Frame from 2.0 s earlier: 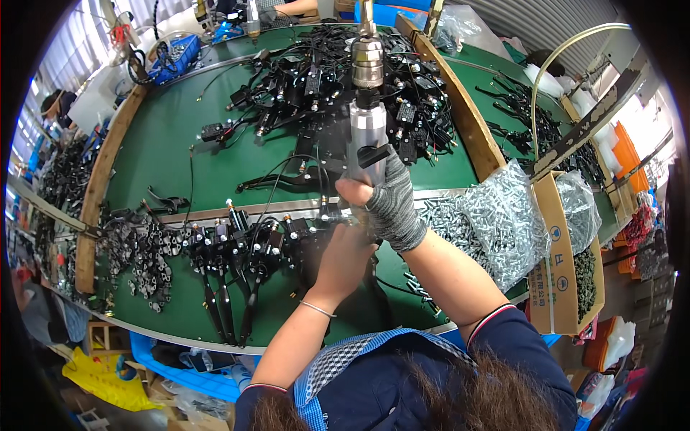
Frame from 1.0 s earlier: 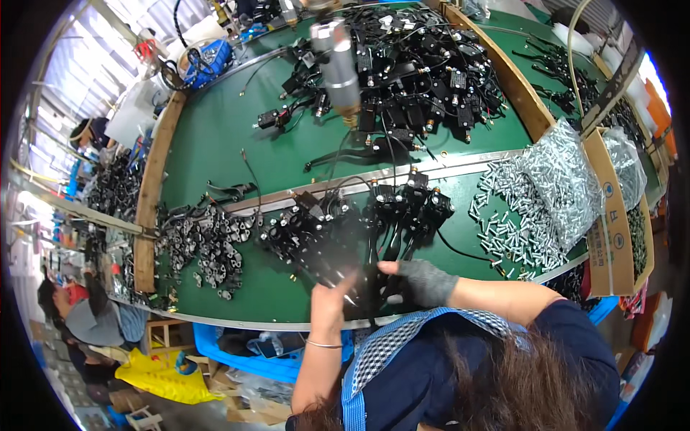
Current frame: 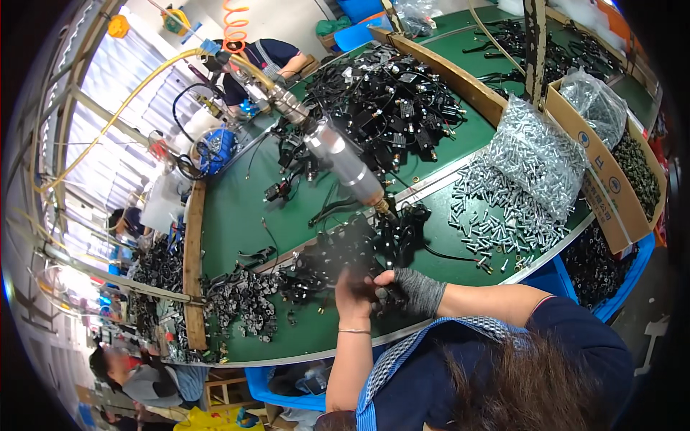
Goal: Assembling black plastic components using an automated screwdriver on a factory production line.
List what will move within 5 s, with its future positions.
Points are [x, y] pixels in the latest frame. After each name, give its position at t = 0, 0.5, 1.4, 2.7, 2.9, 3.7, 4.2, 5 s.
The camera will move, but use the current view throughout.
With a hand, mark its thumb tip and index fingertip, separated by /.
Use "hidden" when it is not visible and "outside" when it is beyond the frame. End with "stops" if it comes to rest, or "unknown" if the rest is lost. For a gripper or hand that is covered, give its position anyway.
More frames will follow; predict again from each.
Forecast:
bunch of black brake lever assemblies: [350, 256] [367, 251] [391, 26] [352, 80] stops
black brake lever assembly: hidden hidden hidden hidden [362, 211] [358, 244] [363, 241] [340, 277]
black brake lever assembly: hidden hidden hidden hidden hidden [394, 255] [398, 262] [370, 277]
left hand: [341, 267]/[353, 265] [354, 290]/[356, 291] [434, 58]/[424, 56] [330, 233]/[326, 226] [342, 252]/[335, 249] [409, 312]/[381, 292] [375, 254]/[351, 233] [373, 258]/[364, 242]
right hand: [374, 279]/[368, 283] [401, 276]/[398, 283] [485, 75]/[483, 75] [343, 149]/[365, 142] [356, 144]/[364, 129] [430, 243]/[421, 230] [407, 293]/[405, 275] [423, 261]/[430, 247]

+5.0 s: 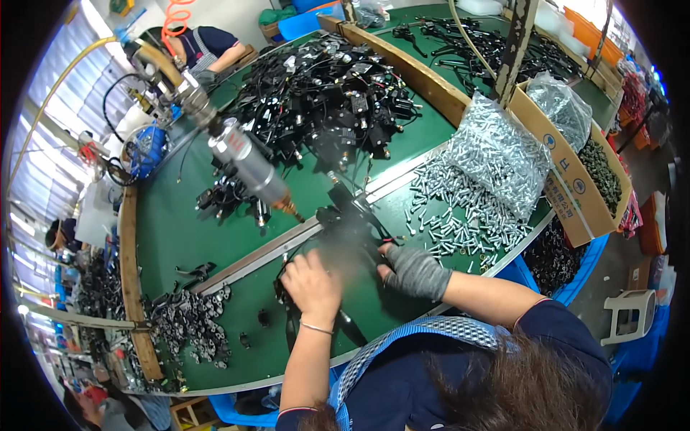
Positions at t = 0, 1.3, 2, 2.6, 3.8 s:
black brake lever assembly: [323, 291] [306, 284] stops
black brake lever assembly: [343, 228] [348, 245] [342, 272] [324, 258] [324, 258]
black brake lever assembly: [354, 207] [374, 249] [373, 257] [357, 252] [343, 244]
left hand: [324, 269]/[313, 253] [343, 210]/[342, 202] [377, 240]/[361, 217] [242, 221]/[242, 215] [207, 296]/[204, 292]
right hand: [381, 270]/[386, 254] [386, 264]/[399, 251] [393, 291]/[377, 255] [380, 293]/[369, 274] [370, 99]/[384, 113]

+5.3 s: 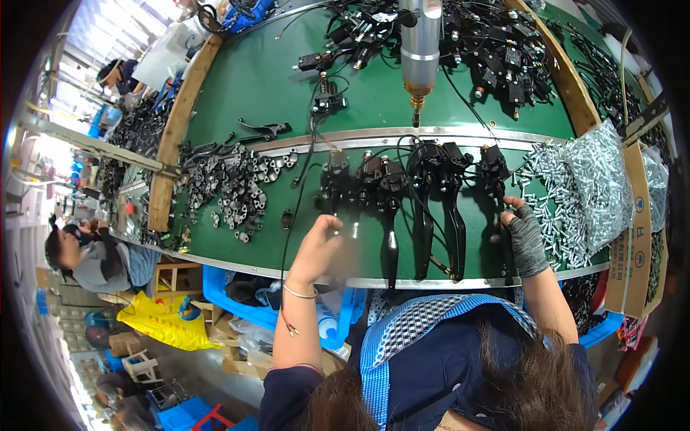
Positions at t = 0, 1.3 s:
black brake lever assembly: [494, 172] [479, 176]
black brake lever assembly: [336, 183] [309, 187]
left hand: [341, 236]/[340, 226] [295, 204]/[293, 202]
right hand: [500, 215]/[501, 199] [529, 264]/[532, 260]

